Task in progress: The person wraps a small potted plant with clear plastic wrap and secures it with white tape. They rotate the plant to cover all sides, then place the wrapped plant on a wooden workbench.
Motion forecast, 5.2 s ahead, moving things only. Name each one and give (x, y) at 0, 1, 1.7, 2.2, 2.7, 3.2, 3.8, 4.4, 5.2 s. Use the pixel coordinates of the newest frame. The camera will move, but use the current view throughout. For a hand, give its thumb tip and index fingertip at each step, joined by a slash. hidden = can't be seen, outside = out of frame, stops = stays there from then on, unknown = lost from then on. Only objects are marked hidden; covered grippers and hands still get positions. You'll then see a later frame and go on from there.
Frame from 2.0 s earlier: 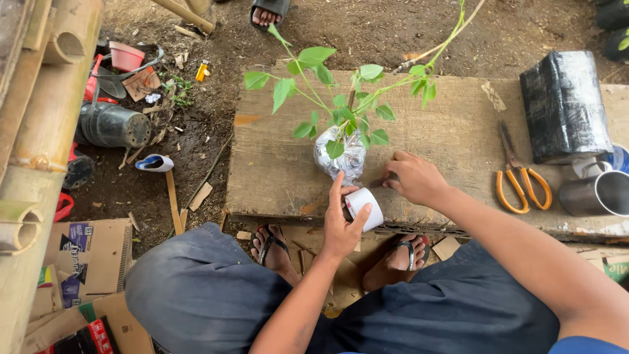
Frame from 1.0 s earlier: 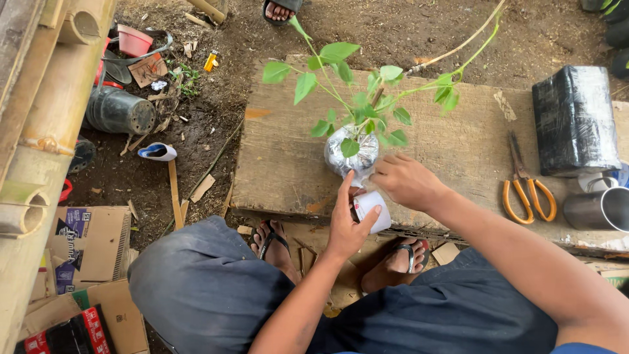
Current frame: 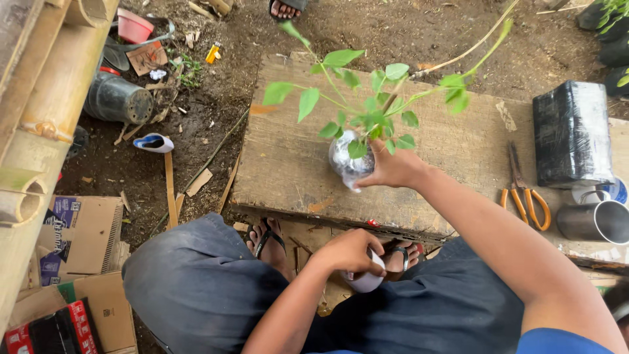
roll of tape with white core: (365, 272) (322, 222) (351, 223) (336, 228) (357, 213) (367, 190) (390, 192) (387, 181) (363, 188)
left hand: (379, 274)/(378, 253) (335, 216)/(325, 182) (354, 201)/(354, 183) (342, 200)/(341, 178) (356, 184)/(353, 167) (351, 162)/(351, 151) (334, 137)/(329, 133) (333, 136)/(322, 134) (363, 169)/(347, 129)
right hand: (357, 188)/(357, 127) (398, 210)/(406, 206) (379, 229)/(362, 203) (371, 200)/(370, 160) (379, 198)/(373, 198) (381, 217)/(370, 196) (397, 179)/(398, 185) (391, 176)/(396, 170) (365, 190)/(375, 165)

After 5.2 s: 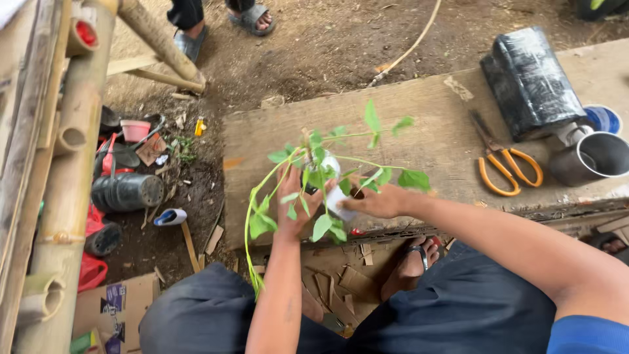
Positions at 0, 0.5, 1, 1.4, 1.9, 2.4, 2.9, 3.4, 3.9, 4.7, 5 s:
small plant with plastic-wrapped pot: (318, 170) (321, 168) (311, 149) (310, 151) (311, 150) (316, 149) (319, 141) (314, 139) (309, 138) (302, 139) (302, 139)
roll of tape with white core: (343, 201) (337, 210) (325, 166) (328, 168) (328, 166) (337, 186) (323, 180) (319, 184) (330, 213) (322, 219) (329, 221)
left hand: (330, 185)/(303, 155) (339, 185)/(310, 148) (322, 139)/(315, 124) (331, 144)/(309, 125) (328, 143)/(308, 123) (329, 140)/(305, 114) (327, 114)/(302, 121) (305, 113)/(296, 120) (300, 105)/(286, 105) (328, 214)/(320, 198) (318, 208)/(327, 201)
right hand: (341, 203)/(350, 176) (334, 218)/(339, 207) (328, 165)/(330, 167) (329, 165)/(323, 165) (328, 158)/(325, 165) (333, 168)/(330, 175) (317, 152)/(311, 171) (318, 196)/(324, 189) (319, 195)/(321, 204) (380, 182)/(372, 169) (378, 184)/(379, 180)

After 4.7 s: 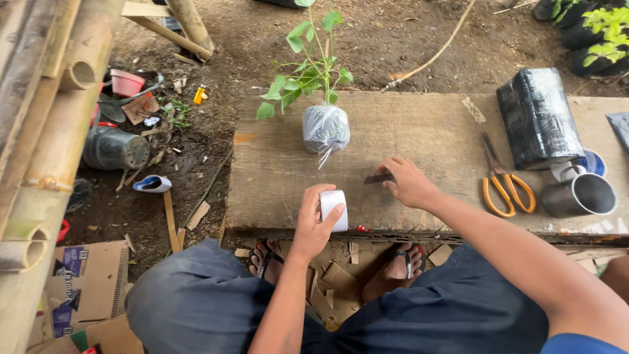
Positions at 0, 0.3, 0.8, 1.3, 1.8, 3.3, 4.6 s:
small plant with plastic-wrapped pot: (325, 127) (325, 127) (325, 127) (325, 127) (325, 127) (365, 150) (320, 118)
roll of tape with white core: (333, 210) (339, 214) (341, 214) (344, 213) (344, 213) (375, 252) (353, 271)
small dark cutting blade: (379, 178) (376, 181) (370, 169) (354, 175) (375, 185) (398, 187) (398, 187)
left hand: (341, 206)/(334, 189) (331, 199)/(339, 193) (336, 201)/(330, 191) (339, 201)/(332, 193) (340, 202)/(338, 193) (383, 245)/(389, 233) (366, 269)/(370, 254)
right hand: (386, 185)/(381, 171) (383, 186)/(386, 183) (370, 175)/(367, 170) (352, 189)/(345, 186) (379, 185)/(376, 186) (352, 149)/(376, 133) (314, 122)/(333, 102)

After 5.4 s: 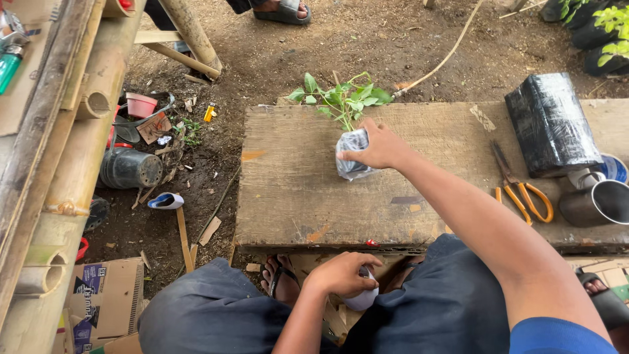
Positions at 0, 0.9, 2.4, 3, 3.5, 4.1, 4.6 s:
roll of tape with white core: (361, 290) (359, 290) (343, 275) (338, 262) (358, 194) (369, 204) (366, 192)
left hand: (374, 287)/(379, 265) (373, 287)/(379, 260) (351, 274)/(354, 224) (347, 260)/(347, 218) (349, 169)/(342, 155) (370, 144)/(366, 126) (363, 129)/(356, 116)
right hand: (343, 157)/(363, 126) (362, 181)/(367, 176) (363, 197)/(364, 174) (357, 145)/(350, 130) (374, 230)/(368, 204) (369, 210)/(359, 210) (368, 196)/(357, 196)

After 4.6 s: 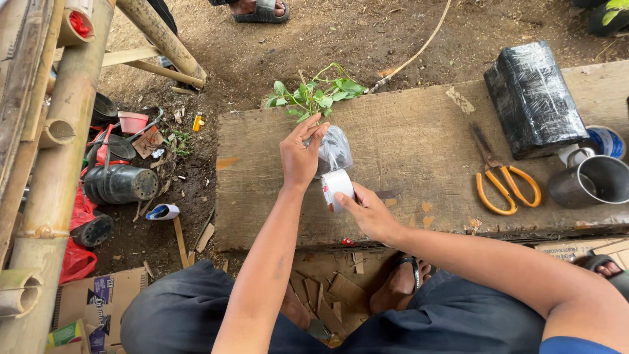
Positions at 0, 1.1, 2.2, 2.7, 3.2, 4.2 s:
roll of tape with white core: (338, 190) (339, 191) (345, 236) stops
small dark cutting blade: (385, 195) (385, 195) (385, 195) (389, 196) (353, 152) (345, 201)
left hand: (326, 127)/(320, 114) (353, 127)/(345, 114) (341, 224)/(318, 196) (345, 225)/(337, 208) (348, 227)/(341, 209) (350, 227)/(335, 211)
right hand: (339, 195)/(331, 194) (337, 194)/(334, 198) (361, 257)/(349, 246) (388, 201)/(385, 187) (351, 156)/(354, 154) (347, 205)/(351, 198)

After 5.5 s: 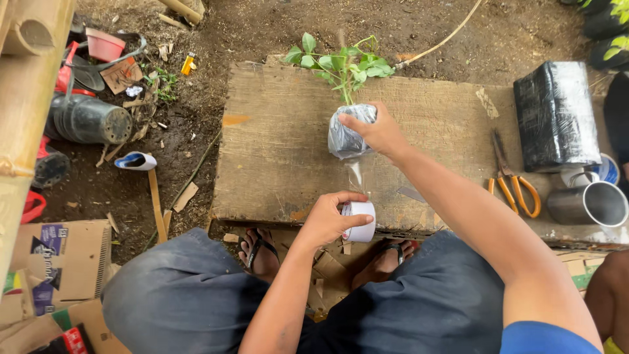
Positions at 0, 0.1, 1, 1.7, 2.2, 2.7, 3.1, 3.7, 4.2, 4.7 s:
small plant with plastic-wrapped pot: (352, 131) (351, 130) (352, 130) (349, 137) (349, 134) (353, 134) (360, 140) (355, 135) (350, 135) (327, 123)
roll of tape with white core: (358, 221) (354, 220) (329, 167) (383, 145) (376, 138) (373, 142) (371, 143) (385, 150) (359, 146) (322, 128)
left hand: (370, 219)/(367, 201) (365, 221)/(363, 202) (313, 148)/(304, 135) (319, 116)/(311, 111) (320, 120)/(311, 119) (316, 108)/(310, 90) (386, 106)/(358, 123) (368, 110)/(358, 119) (366, 112)/(340, 117) (336, 94)/(330, 106)
right hand: (343, 118)/(366, 107) (339, 119)/(360, 110) (352, 195)/(355, 174) (371, 140)/(385, 144) (365, 128)/(379, 137) (366, 129)/(373, 138) (364, 133)/(364, 143) (377, 139)/(382, 149) (352, 145)/(359, 154) (319, 118)/(319, 131)

